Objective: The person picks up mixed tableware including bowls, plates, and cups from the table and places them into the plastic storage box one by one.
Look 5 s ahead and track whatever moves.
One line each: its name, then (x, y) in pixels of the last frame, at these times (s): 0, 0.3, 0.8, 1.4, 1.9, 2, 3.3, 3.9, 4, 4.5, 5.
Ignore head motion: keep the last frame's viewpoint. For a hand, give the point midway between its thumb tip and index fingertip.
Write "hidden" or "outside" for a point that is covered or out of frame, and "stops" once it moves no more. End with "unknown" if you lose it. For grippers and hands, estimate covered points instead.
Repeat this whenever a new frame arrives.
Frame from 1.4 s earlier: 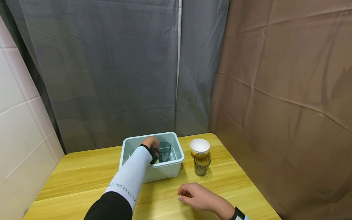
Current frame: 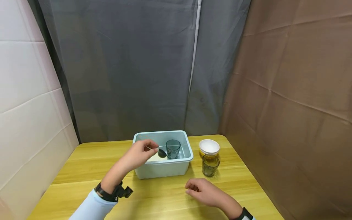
smoky transparent cup: (210, 166) (210, 166) (210, 166) (210, 166) (210, 166) (210, 166) (209, 166) (207, 170) (206, 171) (198, 177) (183, 182)

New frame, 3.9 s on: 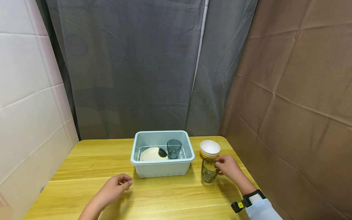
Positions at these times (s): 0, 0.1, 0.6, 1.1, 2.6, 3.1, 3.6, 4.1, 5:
smoky transparent cup: (209, 171) (208, 173) (201, 178) (186, 182) (157, 184) (157, 183) (156, 184) (154, 185) (152, 173)
left hand: (136, 181) (136, 181) (138, 180) (142, 179) (154, 175) (156, 177) (154, 177) (153, 177) (151, 164)
right hand: (219, 164) (218, 165) (210, 170) (196, 174) (167, 175) (167, 176) (166, 176) (164, 176) (180, 187)

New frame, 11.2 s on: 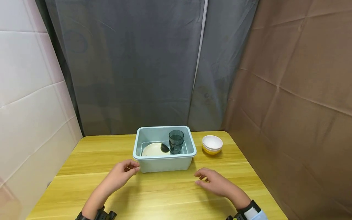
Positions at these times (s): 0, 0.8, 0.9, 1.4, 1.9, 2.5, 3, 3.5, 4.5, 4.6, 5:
small white bowl: (212, 142) (212, 142) (212, 142) (212, 142) (212, 142) (211, 142) (212, 143) (212, 143) (218, 141) (218, 142) (218, 149)

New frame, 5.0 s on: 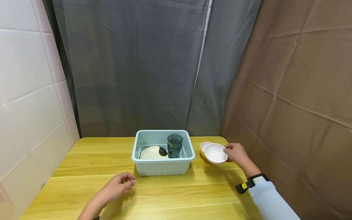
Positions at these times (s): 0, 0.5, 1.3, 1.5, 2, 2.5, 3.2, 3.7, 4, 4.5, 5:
small white bowl: (216, 153) (211, 167) (190, 181) (183, 183) (168, 188) (164, 186) (162, 186) (160, 186) (157, 183) (153, 160) (154, 139)
left hand: (140, 181) (140, 180) (149, 181) (152, 181) (159, 181) (158, 182) (156, 182) (155, 182) (151, 179) (147, 155) (149, 135)
right hand: (228, 150) (223, 163) (202, 176) (195, 178) (181, 183) (177, 181) (175, 181) (174, 180) (176, 181) (184, 185) (187, 186)

